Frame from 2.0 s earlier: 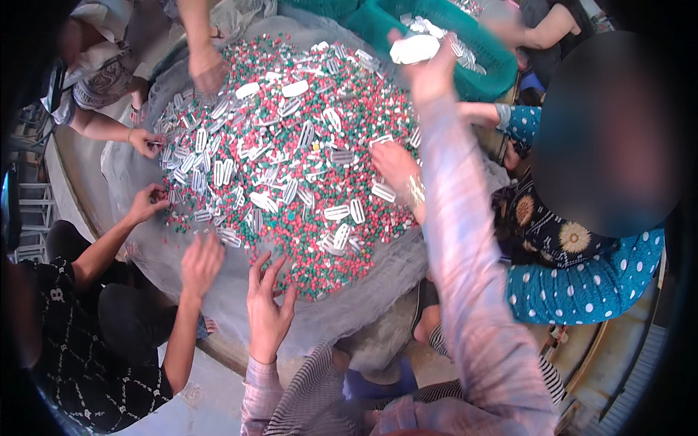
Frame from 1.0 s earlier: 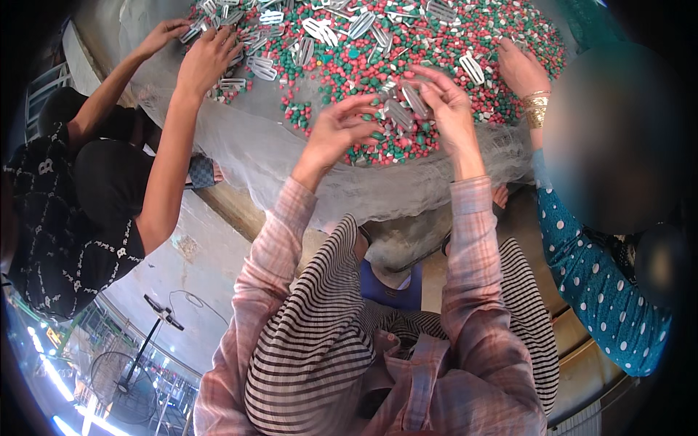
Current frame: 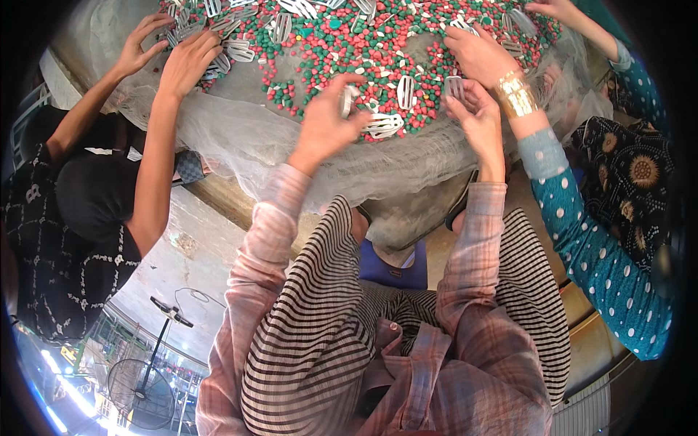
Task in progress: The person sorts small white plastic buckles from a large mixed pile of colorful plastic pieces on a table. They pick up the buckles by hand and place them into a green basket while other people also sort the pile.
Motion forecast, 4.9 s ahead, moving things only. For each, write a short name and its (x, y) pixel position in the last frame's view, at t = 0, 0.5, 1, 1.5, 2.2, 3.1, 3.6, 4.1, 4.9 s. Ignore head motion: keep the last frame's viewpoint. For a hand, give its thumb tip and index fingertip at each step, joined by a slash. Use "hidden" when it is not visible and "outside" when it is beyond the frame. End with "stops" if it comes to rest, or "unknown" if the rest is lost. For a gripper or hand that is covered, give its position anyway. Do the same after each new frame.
bunch of white buckles: (348, 101) (380, 124) (324, 117) (329, 105) (344, 114) (314, 127) (270, 97) (277, 128) (342, 129)
bunch of white buckles: (454, 89) (428, 86) (415, 95) (413, 96) (372, 100) (381, 17) hidden hidden hidden
left hand: (356, 109)/(361, 81) (385, 131)/(383, 111) (323, 100)/(340, 98) (354, 101)/(335, 97) (323, 98)/(348, 85) (320, 98)/(325, 82) (297, 95)/(274, 84) (294, 113)/(291, 111) (356, 138)/(338, 120)
right hand: (446, 94)/(450, 87) (410, 81)/(424, 82) (408, 87)/(412, 93) (407, 86)/(410, 92) (356, 117)/(369, 81) (375, 34)/(381, 13) (427, 85)/(434, 82) (385, 101)/(395, 95) (399, 111)/(404, 106)

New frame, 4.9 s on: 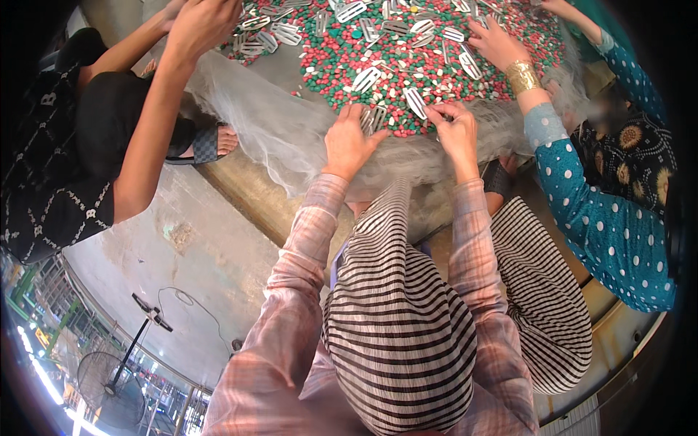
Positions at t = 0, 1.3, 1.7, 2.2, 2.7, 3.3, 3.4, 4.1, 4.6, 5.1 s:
bunch of white buckles: (369, 120) hidden (406, 147) (366, 66) (336, 84) (329, 99) (322, 101) (326, 102) (360, 87) (377, 86)
left hand: (382, 131)/(365, 111) (372, 96)/(359, 78) (419, 138)/(419, 134) (369, 85)/(381, 46) (344, 98)/(359, 74) (352, 94)/(347, 94) (342, 89)/(339, 96) (323, 76)/(340, 83) (374, 67)/(374, 66) (384, 98)/(364, 61)
right hand: (426, 107)/(430, 105) (508, 197)/(512, 156) (423, 159)/(429, 152) (424, 120)/(447, 106) (440, 102)/(436, 80) (418, 60)/(420, 51) (418, 63)/(424, 57) (380, 48)/(394, 53) (403, 56)/(390, 48) (384, 70)/(371, 64)

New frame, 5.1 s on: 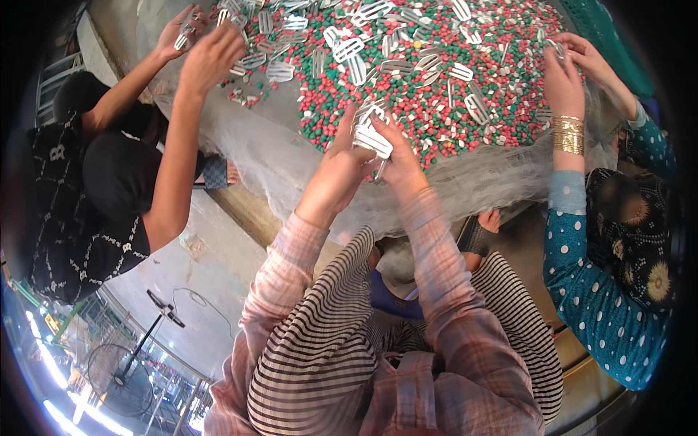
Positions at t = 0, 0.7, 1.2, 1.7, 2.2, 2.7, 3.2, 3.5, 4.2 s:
handful of buckles and colorful pieces: hidden hidden (397, 66) (384, 59) (380, 102) hidden hidden hidden hidden
left hand: (374, 152)/(359, 107) (316, 144)/(302, 103) (340, 109)/(307, 86) (370, 75)/(345, 52) (357, 123)/(364, 92) (395, 98)/(406, 84) (420, 83)/(416, 65) (390, 81)/(376, 76) (338, 103)/(339, 94)

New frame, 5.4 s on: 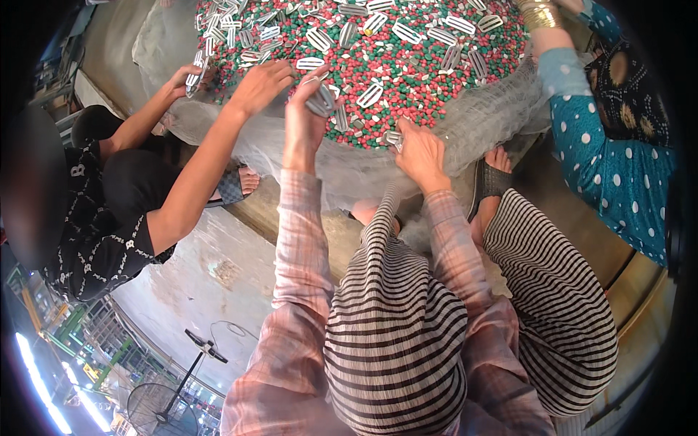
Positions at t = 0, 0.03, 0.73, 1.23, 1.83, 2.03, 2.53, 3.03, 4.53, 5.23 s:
bunch of white buckles: (320, 100) (325, 104) (327, 86) (304, 62) (308, 100) (309, 110) (325, 130) (346, 116) hidden hidden
bunch of white buckles: (394, 140) (394, 137) (432, 109) (354, 130) (378, 71) (371, 74) (412, 84) (354, 129) hidden hidden
handful of white buckles: hidden hidden hidden hidden hidden hidden hidden hidden (334, 34) (330, 65)
left hand: (314, 77)/(327, 67) (335, 78)/(339, 71) (330, 94)/(317, 83) (310, 66)/(302, 48) (314, 109)/(312, 84) (319, 117)/(313, 95) (335, 136)/(314, 122) (339, 109)/(334, 98) (320, 97)/(290, 69) (348, 102)/(329, 59)
right hand: (395, 144)/(399, 126) (395, 143)/(400, 126) (408, 100)/(411, 99) (364, 131)/(360, 115) (382, 75)/(402, 58) (373, 88)/(389, 72) (406, 71)/(397, 66) (351, 92)/(346, 90) outside (347, 61)/(346, 46)

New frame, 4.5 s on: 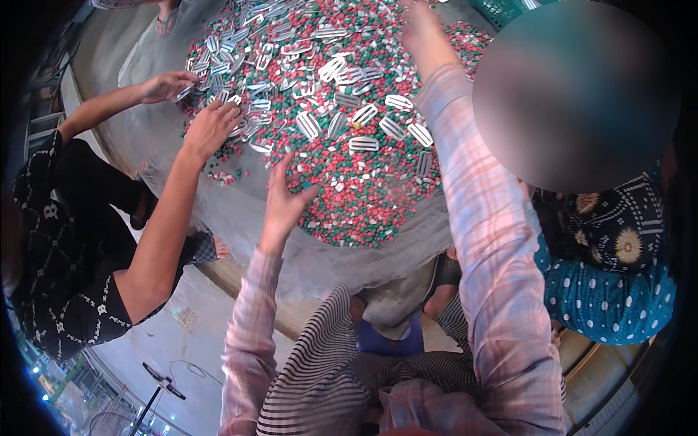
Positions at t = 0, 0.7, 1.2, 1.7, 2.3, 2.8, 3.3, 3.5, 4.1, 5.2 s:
handful of white buckles: (338, 126) (332, 162) (344, 185) hidden hidden hidden hidden hidden hidden hidden
bunch of white buckles: hidden hidden hidden hidden (317, 140) (278, 187) (290, 200) (281, 198) (279, 176) (314, 169)
bunch of white buckles: hidden hidden (351, 132) (381, 158) (335, 127) (405, 161) (362, 145) (364, 150) (348, 159) (396, 149)
left hand: (318, 190)/(292, 154) (339, 194)/(327, 146) (347, 208)/(319, 140) (308, 213)/(313, 183) (338, 162)/(313, 124) (289, 186)/(286, 165) (278, 186)/(290, 168) (266, 181)/(286, 168) (297, 171)/(297, 162) (327, 173)/(317, 167)
right hand: (364, 5)/(371, 5) (346, 158)/(346, 139) (347, 138)/(356, 128) (374, 158)/(373, 145) (334, 125)/(333, 117) (393, 159)/(394, 155) (359, 149)/(369, 143) (363, 150)/(366, 144) (335, 162)/(343, 156) (382, 151)/(393, 152)

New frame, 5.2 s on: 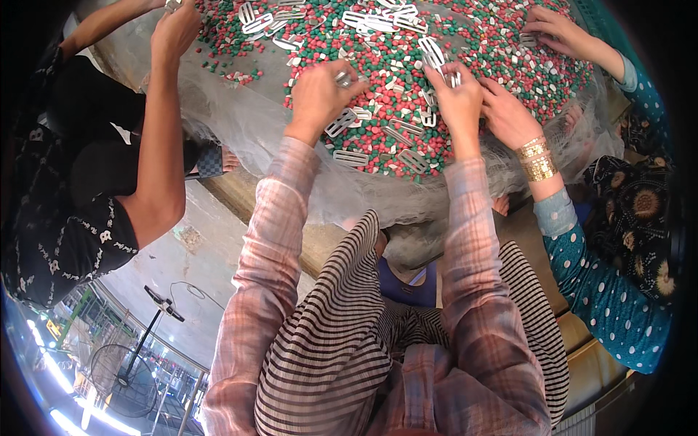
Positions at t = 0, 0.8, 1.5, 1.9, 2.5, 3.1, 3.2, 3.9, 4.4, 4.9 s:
bunch of white buckles: (344, 78) (283, 116) (323, 106) (329, 124) (337, 150) (342, 140) (343, 142) (347, 150) (341, 145) (363, 132)
bunch of white buckles: (445, 72) (437, 136) (417, 124) (427, 138) (416, 145) (426, 142) (426, 142) (411, 152) (417, 140) (417, 149)
left hand: (359, 85)/(347, 77) (283, 88)/(292, 84) (329, 113)/(321, 111) (351, 133)/(339, 128) (363, 142)/(362, 144) (356, 137)/(353, 128) (358, 139)/(356, 128) (371, 148)/(369, 143) (339, 128)/(343, 107) (385, 125)/(383, 128)
right hand: (428, 70)/(440, 75) (430, 120)/(426, 116) (405, 120)/(413, 116) (410, 132)/(411, 127) (384, 148)/(388, 132) (405, 139)/(409, 136) (404, 139)/(407, 137) (384, 149)/(390, 150) (396, 136)/(412, 136) (393, 143)/(398, 145)

